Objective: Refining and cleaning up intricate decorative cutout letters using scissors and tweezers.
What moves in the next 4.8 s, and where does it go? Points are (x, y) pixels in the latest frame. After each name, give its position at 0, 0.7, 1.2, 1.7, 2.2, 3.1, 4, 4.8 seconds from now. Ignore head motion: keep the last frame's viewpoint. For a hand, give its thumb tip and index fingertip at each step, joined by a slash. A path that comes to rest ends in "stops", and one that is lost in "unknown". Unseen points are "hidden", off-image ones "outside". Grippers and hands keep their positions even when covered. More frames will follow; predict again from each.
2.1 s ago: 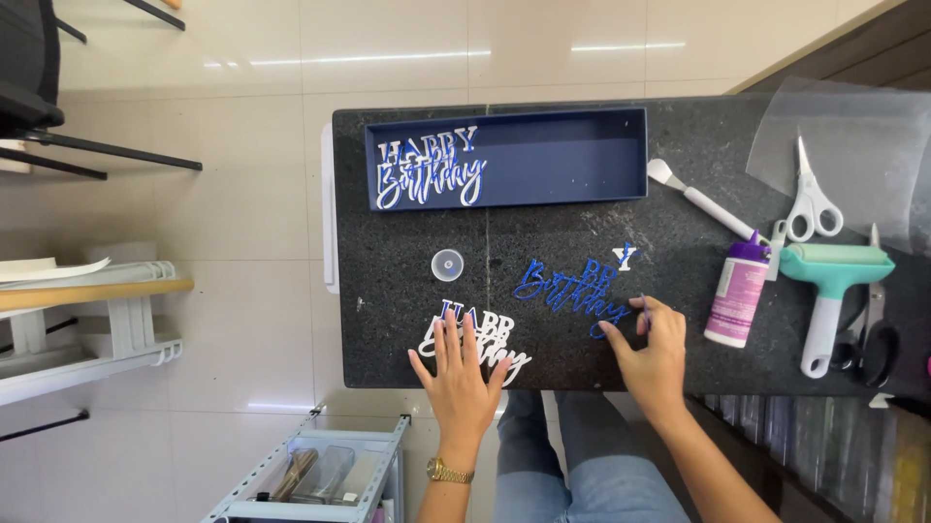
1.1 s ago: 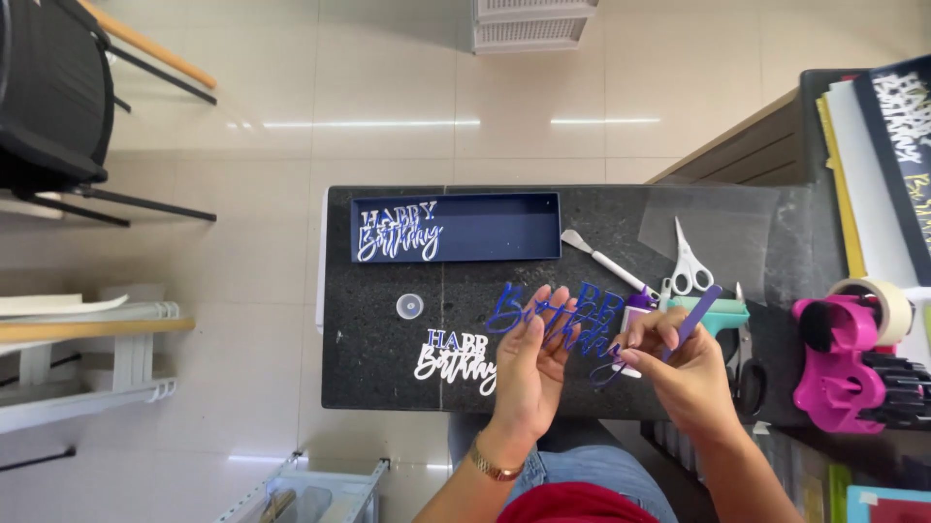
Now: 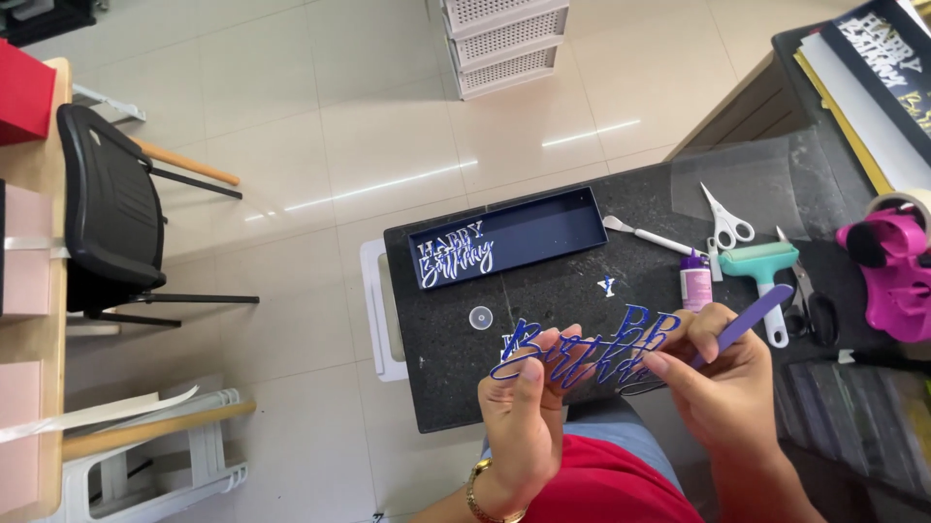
blue Birthday lettering cutout: (585, 354) (628, 409) (580, 381) (530, 360) (582, 326) (572, 366) (613, 415) (587, 412)
purple tweezers: (739, 327) (824, 429) (719, 362) (638, 311) stops
small white scissors: (724, 221) (724, 221) (724, 221) (724, 221) (724, 221) (755, 198) (665, 391) (660, 394)
left hand: (537, 362)/(556, 335) (580, 405)/(589, 398) (556, 400)/(547, 391) (505, 374)/(501, 357) (558, 316)/(549, 303) (588, 298)/(588, 276) (638, 366)/(618, 360) (620, 358)/(610, 375)
right hand: (649, 361)/(705, 359) (694, 422)/(760, 440) (669, 312)/(665, 316) (660, 311)/(663, 295) (741, 227)/(736, 222) (756, 219)/(771, 216) (691, 396)/(715, 393) (675, 389)/(715, 388)

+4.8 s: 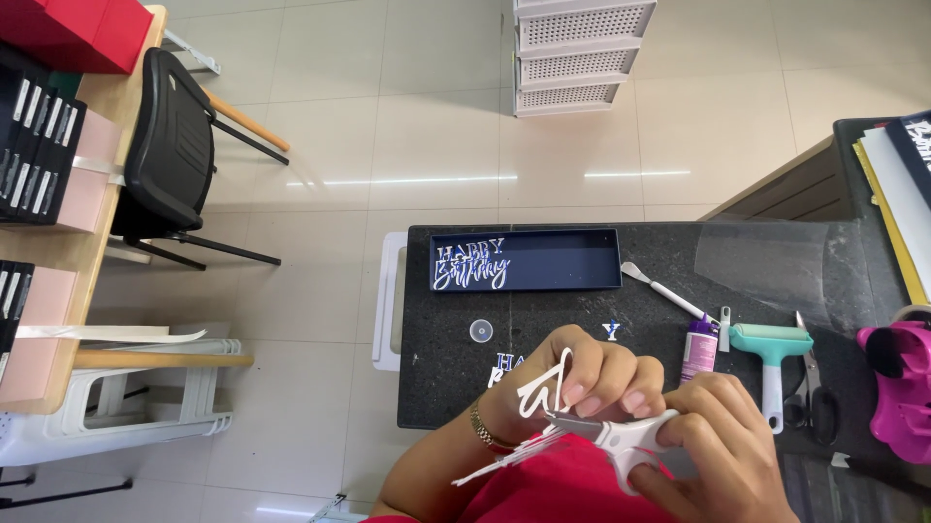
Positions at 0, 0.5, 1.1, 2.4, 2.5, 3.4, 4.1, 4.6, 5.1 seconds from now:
blue Birthday lettering cutout: (531, 433) (530, 428) (601, 390) (624, 353) (632, 356) (627, 376) (638, 372) (637, 372) (633, 363)
small white scissors: (618, 439) (621, 432) (732, 334) (798, 379) (800, 377) (668, 467) (674, 477) (663, 469) (665, 467)
left hand: (577, 392)/(566, 407) (574, 390)/(565, 400) (602, 333)/(595, 325) (582, 330)/(570, 296) (562, 333)/(575, 274) (634, 390)/(620, 362) (639, 385)/(630, 349) (636, 376)/(622, 344) (634, 378)/(617, 344)
right hand: (636, 439)/(673, 446) (623, 440)/(669, 439) (725, 391)/(672, 376) (676, 376)/(719, 352) (675, 370)/(718, 351) (626, 486)/(613, 444) (624, 490)/(637, 471) (623, 483)/(644, 477) (620, 480)/(629, 460)

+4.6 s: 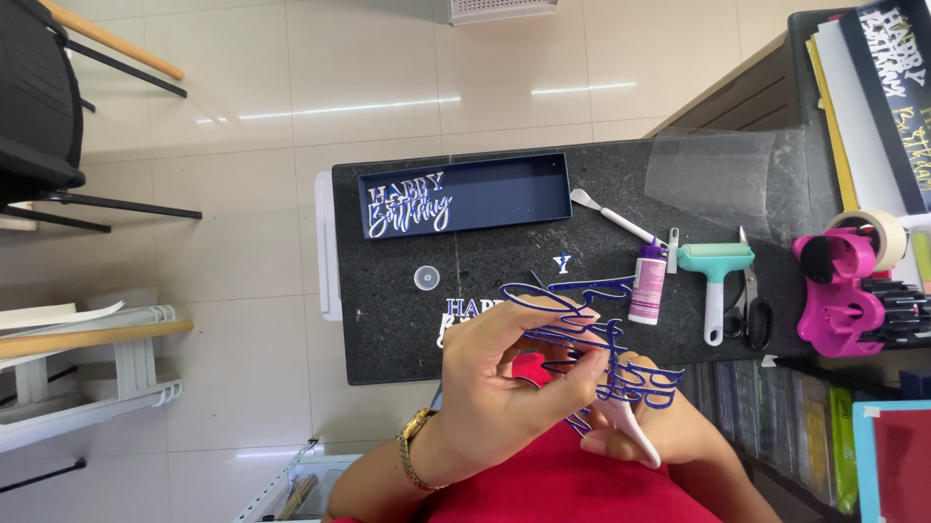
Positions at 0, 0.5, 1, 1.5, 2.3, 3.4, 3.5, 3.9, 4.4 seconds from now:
blue Birthday lettering cutout: (599, 349) (595, 336) (586, 354) (575, 344) (575, 351) (503, 261) (501, 256) (496, 265) (466, 280)
left hand: (598, 352)/(581, 317) (596, 353)/(576, 316) (592, 359)/(568, 325) (585, 353)/(555, 321) (587, 355)/(553, 322) (502, 266)/(505, 254) (494, 265)/(501, 249) (478, 279)/(491, 255) (465, 297)/(460, 268)
right hand: (583, 439)/(604, 429) (580, 437)/(588, 412) (576, 446)/(597, 419) (571, 439)/(582, 405) (568, 439)/(564, 391) unknown

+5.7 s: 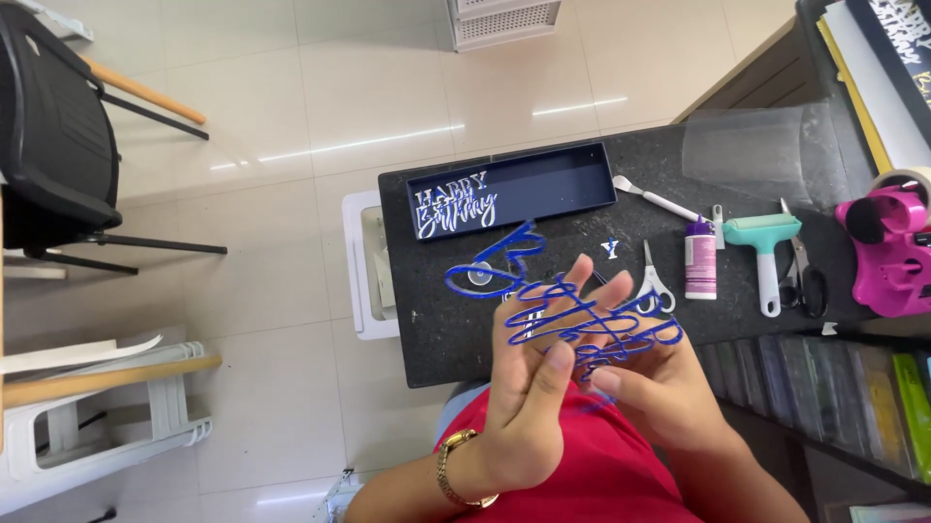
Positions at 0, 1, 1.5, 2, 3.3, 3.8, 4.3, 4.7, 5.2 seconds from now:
blue Birthday lettering cutout: (567, 308) (563, 317) (510, 319) (517, 346) (470, 305) (480, 333) (541, 432) (540, 405) (549, 382)
small white scissors: (652, 286) (652, 286) (652, 286) (652, 286) (652, 281) (656, 286) (709, 363) (699, 378) (706, 423)
left hand: (563, 347)/(560, 296) (553, 362)/(549, 321) (538, 366)/(508, 323) (560, 393)/(509, 330) (507, 332)/(489, 294) (535, 352)/(525, 333) (563, 404)/(588, 414) (456, 390)/(539, 337) (545, 377)/(540, 356)
right hand: (591, 375)/(579, 348) (590, 399)/(584, 348) (629, 399)/(609, 351) (584, 387)/(589, 378) (650, 302)/(657, 301) (660, 305)/(669, 292) (624, 416)/(635, 363) (587, 394)/(631, 360) (657, 436)/(696, 394)

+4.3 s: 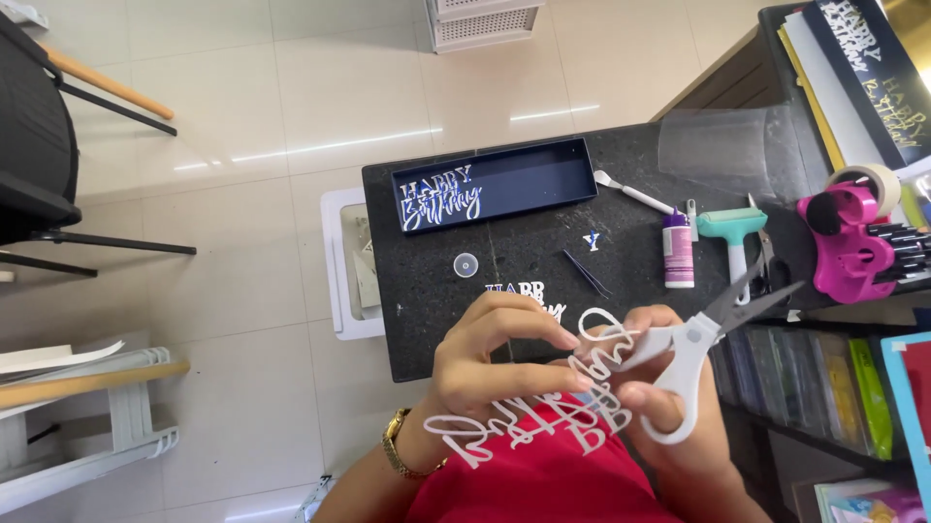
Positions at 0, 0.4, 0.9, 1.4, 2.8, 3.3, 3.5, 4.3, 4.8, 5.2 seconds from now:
blue Birthday lettering cutout: (541, 404) (540, 378) (547, 356) (555, 376) (558, 378) (554, 374) (558, 376) (575, 400) (574, 402) (576, 393)
small white scissors: (698, 334) (686, 348) (688, 390) (642, 394) (638, 389) (644, 377) (636, 387) (620, 409) (620, 409) (619, 400)
left hand: (566, 371)/(589, 382) (462, 359)/(538, 313) (544, 352)/(538, 332) (556, 378)/(546, 355) (555, 371)/(548, 350) (551, 362)/(546, 341) (557, 374)/(548, 322) (574, 406)/(551, 350) (574, 405)/(549, 354) (572, 397)/(547, 346)
right hand: (621, 387)/(628, 339) (583, 370)/(625, 335) (650, 408)/(685, 366) (666, 414)/(651, 362) (673, 409)/(646, 359) (682, 396)/(650, 351) (650, 413)/(638, 362) (644, 419)/(608, 378) (647, 420)/(610, 379) (632, 412)/(607, 372)

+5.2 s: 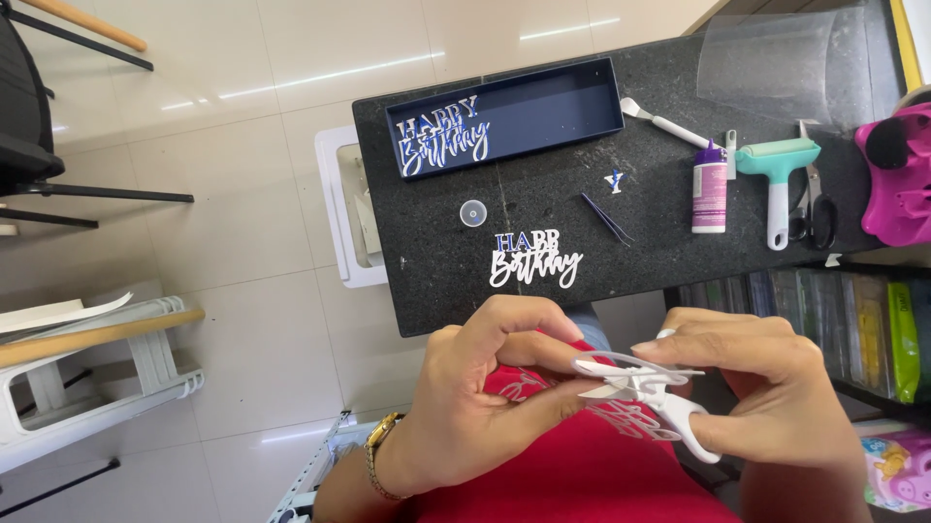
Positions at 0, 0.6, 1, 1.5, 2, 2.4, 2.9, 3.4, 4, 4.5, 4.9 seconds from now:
blue Birthday lettering cutout: (604, 394) (571, 309) (633, 242) (762, 228) (742, 226) (589, 201) (628, 193) (724, 210) (737, 210) stops
purple tweezers: (607, 218) (607, 218) (607, 218) (607, 218) (607, 218) (607, 218) (662, 168) (887, 167) outside outside outside
small white scissors: (650, 388) (669, 255) (666, 205) (732, 154) stops
left hand: (598, 397)/(568, 336) (564, 314)/(547, 268) (608, 270)/(607, 259) (789, 262)/(811, 305) (742, 290)/(689, 205) (638, 213)/(635, 198) (686, 202)/(681, 187) (797, 219)/(784, 196) (812, 223)/(800, 205) (814, 224)/(796, 206) (809, 227)/(791, 205)
right hand: (662, 394)/(635, 352) (658, 281)/(659, 247) (655, 228)/(673, 230) outside/(779, 244) (808, 239)/(792, 235) (640, 193)/(643, 191) (651, 192)/(655, 187) (864, 176)/(860, 170) (885, 191)/(897, 181) stops

